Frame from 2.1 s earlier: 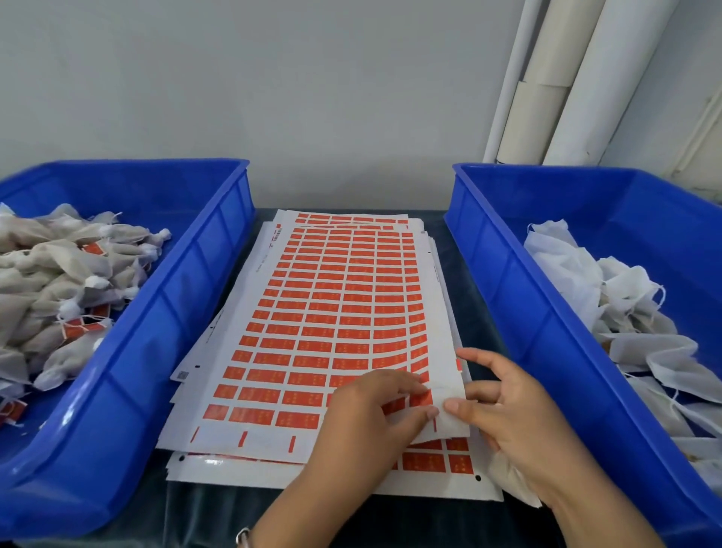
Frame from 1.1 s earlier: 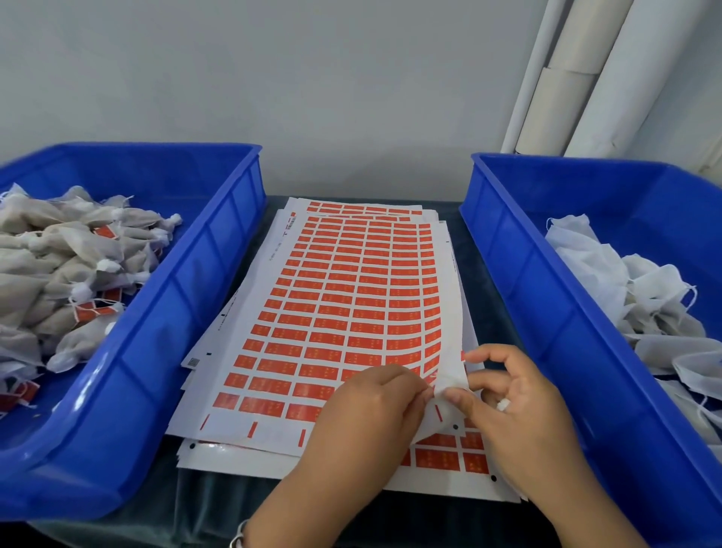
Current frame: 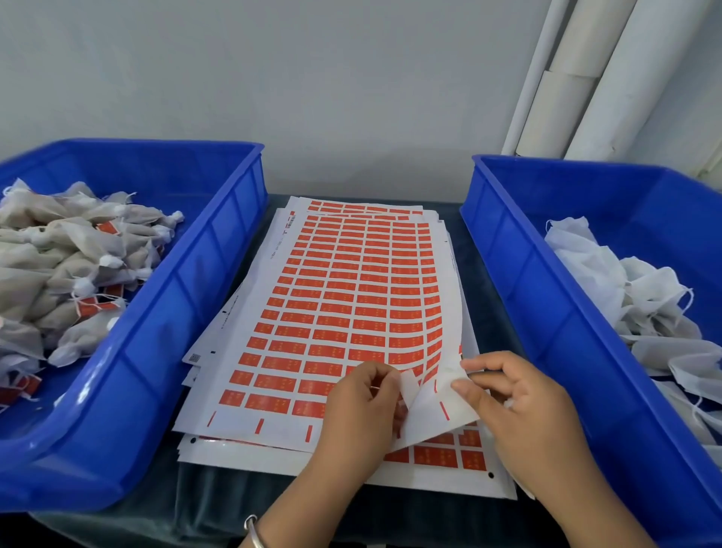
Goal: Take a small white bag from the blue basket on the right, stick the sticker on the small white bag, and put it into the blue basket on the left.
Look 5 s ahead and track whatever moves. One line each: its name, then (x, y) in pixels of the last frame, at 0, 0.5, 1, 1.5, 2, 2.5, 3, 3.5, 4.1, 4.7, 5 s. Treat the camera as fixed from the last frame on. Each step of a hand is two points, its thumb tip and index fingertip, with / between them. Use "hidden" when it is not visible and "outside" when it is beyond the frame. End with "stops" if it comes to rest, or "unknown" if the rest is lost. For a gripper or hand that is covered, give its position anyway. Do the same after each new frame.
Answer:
small white drawstring bag: (522, 484) (527, 424) (418, 403) (409, 402) (411, 400) (384, 395) (387, 398) (392, 402) (409, 412) (407, 398) (412, 403)
red sticker: (407, 388) (399, 381) (379, 326) (396, 334) (372, 321) (362, 319) (391, 327) (406, 333) (436, 343) (443, 348) (434, 347)
left hand: (395, 364)/(405, 379) (374, 356)/(388, 358) (361, 316)/(376, 316) (373, 320)/(383, 318) (348, 311)/(356, 305) (338, 313)/(346, 307) (367, 314)/(385, 316) (381, 318)/(399, 322) (412, 328)/(429, 334) (461, 372)/(453, 354) (434, 337)/(436, 332)
right hand: (456, 391)/(458, 370) (509, 338)/(503, 339) (413, 325)/(412, 335) (436, 340)/(427, 322) (392, 344)/(394, 351) (380, 343)/(382, 346) (398, 326)/(407, 331) (413, 314)/(417, 316) (433, 310)/(433, 312) (440, 315)/(433, 313) (427, 319)/(420, 317)

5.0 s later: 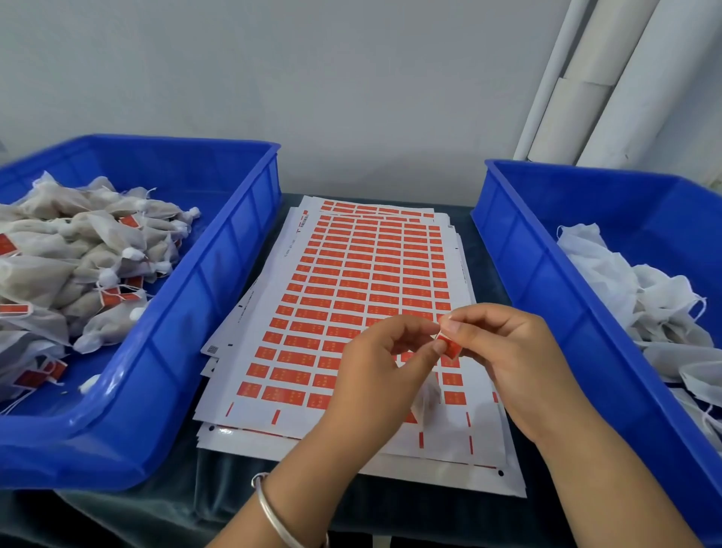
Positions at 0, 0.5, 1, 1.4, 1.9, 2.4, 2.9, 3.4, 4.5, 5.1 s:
small white drawstring bag: (426, 399) (397, 391) (256, 317) (88, 227) (139, 270) stops
small white drawstring bag: hidden hidden hidden hidden hidden hidden (639, 329) (665, 263) (414, 350) (400, 381)
red sticker: (449, 345) (424, 335) (271, 230) (87, 126) (155, 269) stops
left hand: (450, 335)/(452, 330) (423, 329)/(419, 338) (283, 224)/(280, 230) (94, 135)/(101, 140) (136, 188)/(148, 211) (441, 362)/(443, 348) (489, 404)/(482, 366) (486, 392)/(481, 361) (420, 365)/(420, 385) (403, 344)/(407, 340)
right hand: (442, 317)/(436, 316) (409, 331)/(428, 291) (348, 302)/(370, 269) (349, 336)/(347, 316) (345, 374)/(338, 354) (634, 308)/(607, 287) (609, 314)/(602, 300) (676, 239)/(684, 232) (431, 334)/(429, 317) (398, 349)/(395, 354)

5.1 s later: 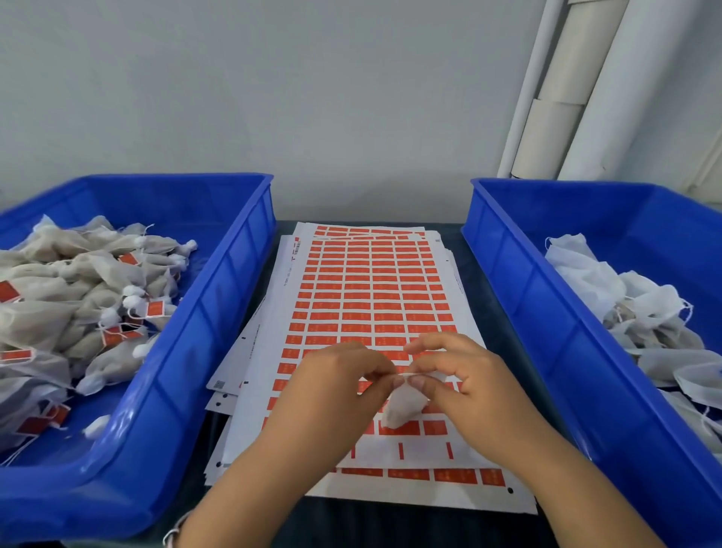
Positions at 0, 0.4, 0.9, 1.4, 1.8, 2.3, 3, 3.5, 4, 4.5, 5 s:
small white drawstring bag: (404, 403) (398, 407) (405, 413) (420, 410) (437, 405) (434, 391) (427, 382) (432, 384) (439, 377) (426, 399) (443, 392)
left hand: (405, 367)/(408, 362) (384, 364)/(393, 355) (359, 347)/(357, 351) (327, 316)/(327, 320) (334, 338)/(330, 349) (427, 405)/(440, 396) (414, 346)/(424, 353) (401, 346)/(414, 359) (434, 380)/(424, 342) (410, 360)/(412, 363) (435, 374)/(436, 367)
right hand: (399, 371)/(397, 377) (368, 380)/(363, 375) (387, 382)/(399, 391) (382, 420)/(389, 382) (409, 401)/(398, 400) (411, 387)/(413, 394) (400, 379)/(407, 377) (405, 376)/(407, 361) (424, 365)/(425, 363) (405, 378)/(393, 369) (429, 370)/(412, 358)

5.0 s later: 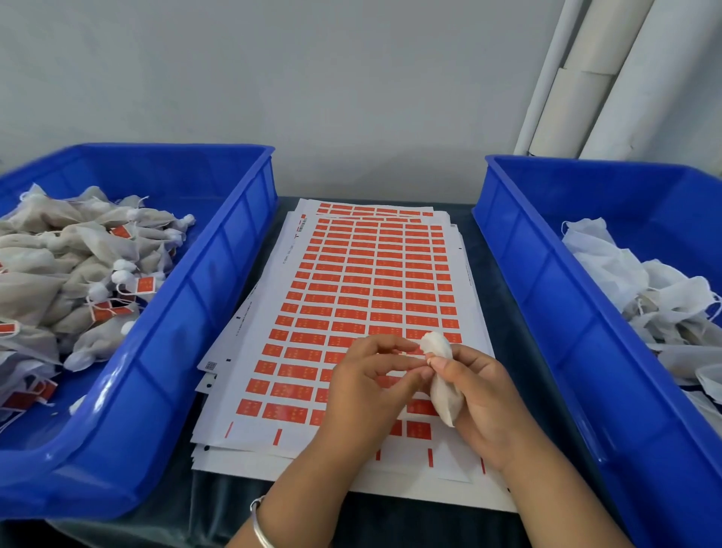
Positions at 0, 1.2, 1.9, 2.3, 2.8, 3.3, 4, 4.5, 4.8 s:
small white drawstring bag: (444, 384) (442, 386) (452, 400) (447, 427) (509, 450) (485, 454) (484, 460) (486, 461) (489, 451)
red sticker: hidden hidden (386, 427) (386, 427) hidden hidden hidden hidden (403, 413)
left hand: (437, 364)/(438, 357) (426, 364)/(428, 349) (379, 328)/(377, 317) (436, 330)/(441, 335) (450, 450)/(415, 366) (439, 444)/(430, 379) (433, 465)/(426, 458) (431, 454)/(430, 451) (403, 401)/(413, 408)
right hand: (430, 360)/(413, 346) (429, 362)/(414, 348) (417, 374)/(409, 344) (451, 365)/(439, 383) (483, 376)/(476, 394) (463, 380)/(453, 398) (460, 383)/(452, 403) (459, 386)/(451, 407) (470, 385)/(453, 384)

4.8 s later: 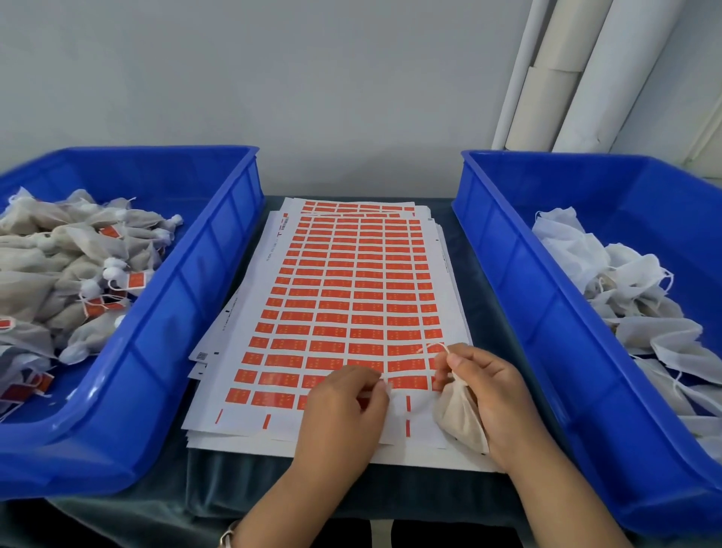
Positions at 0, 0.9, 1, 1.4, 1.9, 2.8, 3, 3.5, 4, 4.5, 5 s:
small white drawstring bag: (460, 416) (390, 396) (391, 395) (404, 393) (416, 396) (421, 402) (424, 401) hidden hidden hidden (402, 396)
red sticker: (384, 388) (361, 330) (376, 321) (412, 303) (431, 312) (448, 320) (448, 319) (455, 327) (452, 337) (447, 332) (421, 326)
left hand: (384, 379)/(394, 384) (343, 311)/(354, 302) (357, 305)/(374, 304) (396, 287)/(409, 295) (427, 296)/(454, 305) (426, 298)/(445, 305) (431, 301)/(450, 309) (439, 331)/(443, 314) (448, 347)/(447, 332) (447, 330)/(453, 319) (432, 329)/(426, 331)
right hand: (442, 357)/(429, 359) (391, 339)/(382, 342) (390, 339)/(386, 336) (415, 314)/(416, 311) (451, 309)/(433, 300) (453, 298)/(451, 300) (455, 300)/(451, 305) (460, 300)/(451, 308) (459, 309)/(451, 318) (434, 336)/(442, 300) (418, 328)/(433, 301)

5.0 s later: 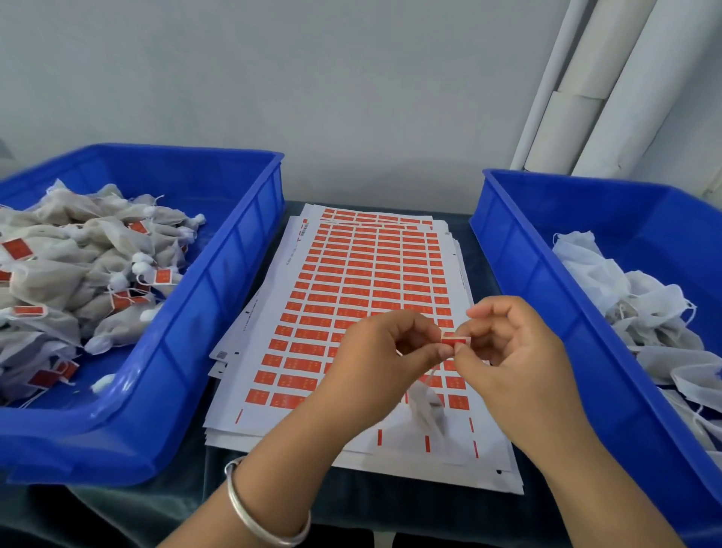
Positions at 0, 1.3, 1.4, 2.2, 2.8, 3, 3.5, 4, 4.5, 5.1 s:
small white drawstring bag: (425, 409) (142, 298) stops
small white drawstring bag: hidden hidden hidden (649, 305) (625, 275) (627, 224) (411, 369) (404, 377) (409, 382) (388, 396)
red sticker: (453, 342) hidden hidden hidden hidden hidden (159, 307) stops
left hand: (457, 344)/(453, 347) (155, 206)/(165, 221) (203, 192)/(219, 204) (482, 404)/(477, 361) (485, 403)/(477, 366) (480, 386)/(480, 360) (427, 331)/(423, 326) (421, 341)/(415, 350) (426, 345)/(431, 349) (391, 350)/(392, 358)
right hand: (443, 343)/(462, 318) (341, 397)/(335, 379) (342, 390)/(336, 375) (658, 317)/(634, 300) (667, 243)/(634, 234) (673, 186)/(650, 169) (413, 322)/(405, 305) (409, 330)/(418, 317) (443, 326)/(476, 338) (459, 304)/(471, 305)

